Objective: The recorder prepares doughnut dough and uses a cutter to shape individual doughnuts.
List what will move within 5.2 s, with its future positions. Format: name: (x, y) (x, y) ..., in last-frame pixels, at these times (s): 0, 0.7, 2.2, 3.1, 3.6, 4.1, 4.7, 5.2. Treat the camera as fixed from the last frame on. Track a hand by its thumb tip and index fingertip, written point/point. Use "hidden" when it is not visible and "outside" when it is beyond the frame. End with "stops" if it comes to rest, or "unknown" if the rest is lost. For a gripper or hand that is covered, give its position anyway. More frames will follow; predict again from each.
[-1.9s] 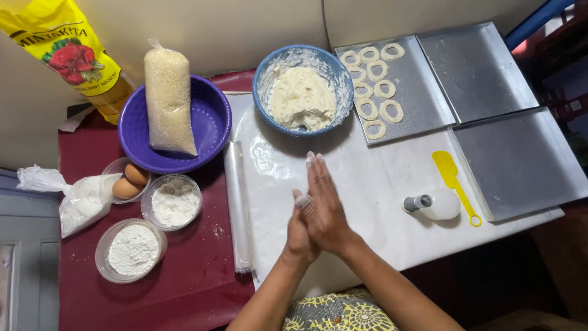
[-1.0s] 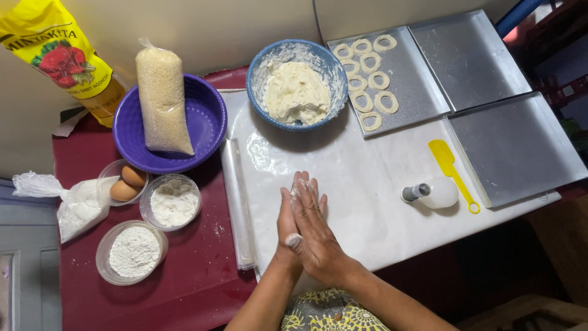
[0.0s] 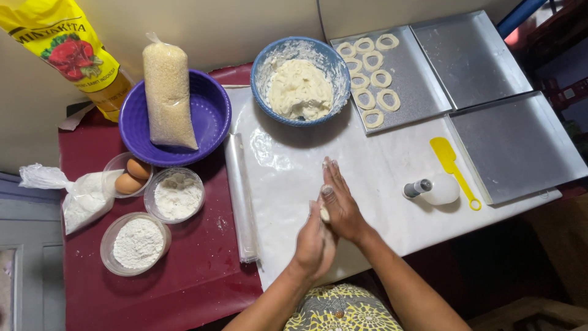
small piece of dough: (324, 214) hidden (319, 203) (319, 203) (322, 198) (321, 216) stops
left hand: (309, 200)/(331, 185) (305, 195)/(325, 184) (292, 190)/(311, 196) (311, 194)/(316, 196) (310, 196)/(319, 200) (314, 198)/(317, 209) (321, 216)/(308, 202) (288, 212)/(267, 201)
right hand: (324, 189)/(326, 163) (314, 205)/(318, 177) (329, 202)/(321, 196) (325, 208)/(320, 209) (321, 203)/(325, 192) (323, 198)/(324, 205) (330, 207)/(331, 200) (340, 202)/(339, 201)

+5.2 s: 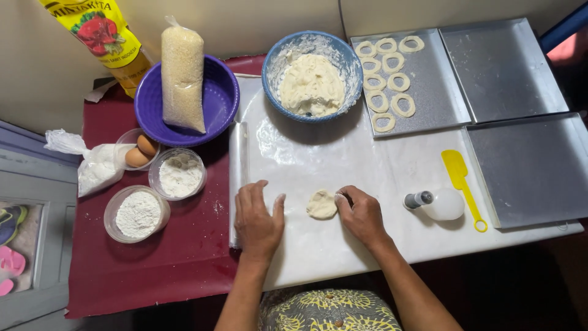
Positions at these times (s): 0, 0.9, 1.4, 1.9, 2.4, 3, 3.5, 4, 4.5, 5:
small piece of dough: (322, 205) (309, 195) stops
translucent plastic rolling pin: (239, 182) (291, 204) (305, 204) (307, 214) (307, 201) (308, 183) (304, 207) (306, 203) (310, 186) (313, 173)
left hand: (283, 198)/(264, 183) (280, 240)/(270, 205) (281, 230)/(284, 198) (291, 229)/(299, 200) (296, 196)/(288, 167) (290, 153)/(273, 132) (292, 201)/(279, 173) (293, 197)/(281, 169) (294, 159)/(283, 134) (285, 131)/(275, 124)
right hand: (339, 196)/(338, 196) (310, 181)/(311, 172) (361, 178)/(356, 169) (328, 216)/(334, 200) (326, 185)/(340, 161) (321, 155)/(345, 134) (318, 196)/(348, 169) (321, 189)/(351, 166) (327, 158)/(345, 145) (336, 125)/(345, 136)

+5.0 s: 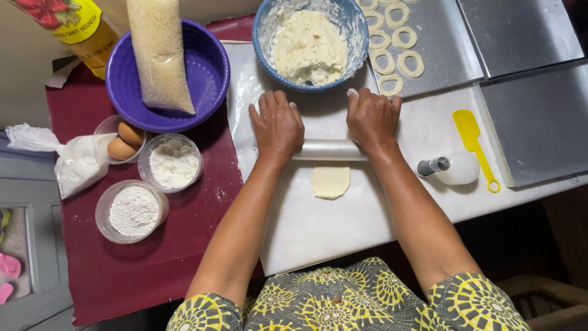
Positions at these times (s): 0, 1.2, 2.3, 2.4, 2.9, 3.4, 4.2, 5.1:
translucent plastic rolling pin: (326, 150) (336, 175) (351, 141) (351, 135) (343, 136) (340, 192) (321, 185) (298, 165)
left hand: (294, 106)/(282, 99) (304, 170)/(327, 156) (345, 113)/(332, 107) (340, 106)/(326, 107) (324, 156)/(327, 129) (329, 217)/(322, 191) (315, 193)/(282, 172) (273, 143)/(243, 122)
right hand: (350, 95)/(359, 106) (358, 187)/(362, 170) (366, 126)/(384, 114) (368, 116)/(384, 114) (370, 150)/(365, 122) (376, 181)/(355, 164) (330, 172)/(322, 140) (298, 123)/(317, 99)

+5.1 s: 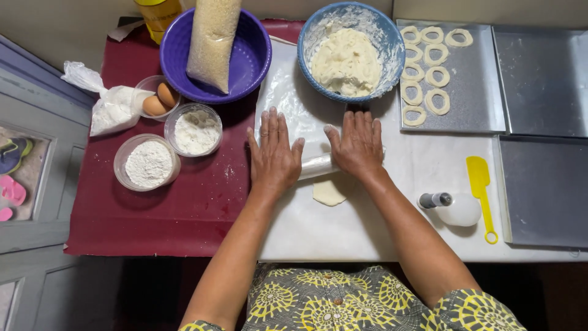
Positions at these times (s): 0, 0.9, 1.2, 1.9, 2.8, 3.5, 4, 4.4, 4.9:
translucent plastic rolling pin: (317, 165) (327, 207) (331, 217) (347, 160) (335, 193) (338, 215) (350, 194) (357, 186) (371, 177)
left hand: (301, 138)/(280, 113) (304, 223)/(298, 191) (288, 219)/(301, 196) (326, 163)/(327, 133) (320, 195)/(310, 161) (303, 211)/(314, 190) (316, 185)/(336, 164) (346, 176)/(355, 147) (377, 154)/(370, 136)
right hand: (328, 128)/(350, 112) (343, 232)/(371, 204) (355, 245)/(370, 226) (372, 150)/(384, 140) (350, 204)/(385, 182) (363, 244)/(378, 224) (365, 232)/(384, 207) (346, 221)/(386, 198) (371, 194)/(400, 185)

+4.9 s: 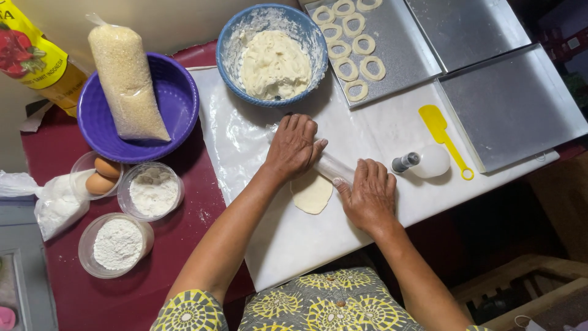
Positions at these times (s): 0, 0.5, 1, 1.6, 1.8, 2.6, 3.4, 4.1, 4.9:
translucent plastic rolling pin: (330, 166) (336, 149) (327, 150) (315, 198) (308, 200) (279, 165) (286, 140) (320, 195) (333, 170)
left hand: (325, 143)/(313, 128) (332, 113)/(318, 116) (302, 159)/(308, 137) (300, 226)/(288, 201) (312, 239)/(288, 213) (262, 156)/(233, 134) (261, 164)/(255, 140) (291, 201)/(298, 171) (322, 158)/(323, 127)
right hand: (336, 183)/(360, 162) (349, 148)/(364, 150) (352, 168)/(352, 140) (348, 201)/(339, 175) (340, 214)/(338, 179) (285, 145)/(294, 119) (319, 142)/(306, 119) (341, 242)/(350, 207) (341, 196)/(370, 164)

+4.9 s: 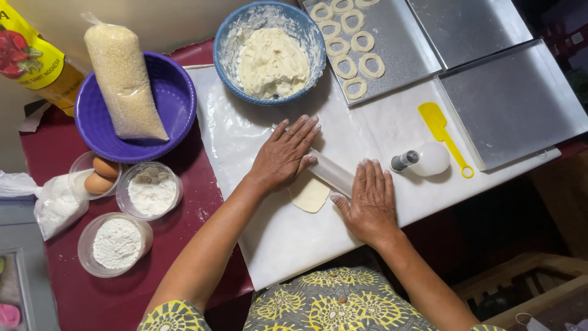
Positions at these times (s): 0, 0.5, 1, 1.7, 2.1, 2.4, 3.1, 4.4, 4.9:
translucent plastic rolling pin: (327, 170) (334, 160) (336, 143) (309, 193) (307, 202) (296, 186) (280, 152) (220, 176) (216, 181)
left hand: (315, 158)/(317, 126) (324, 134)/(321, 116) (326, 114)/(313, 115) (288, 212)/(286, 190) (306, 239)/(285, 211) (299, 213)/(273, 184) (280, 163)/(261, 132) (240, 197)/(210, 175) (262, 198)/(240, 177)
right hand: (335, 196)/(364, 164) (345, 177)/(364, 169) (350, 151)/(361, 145) (336, 198)/(328, 169) (332, 222)/(336, 187) (312, 189)/(319, 153) (283, 122)/(299, 119) (389, 164)/(393, 142) (422, 168)/(417, 140)

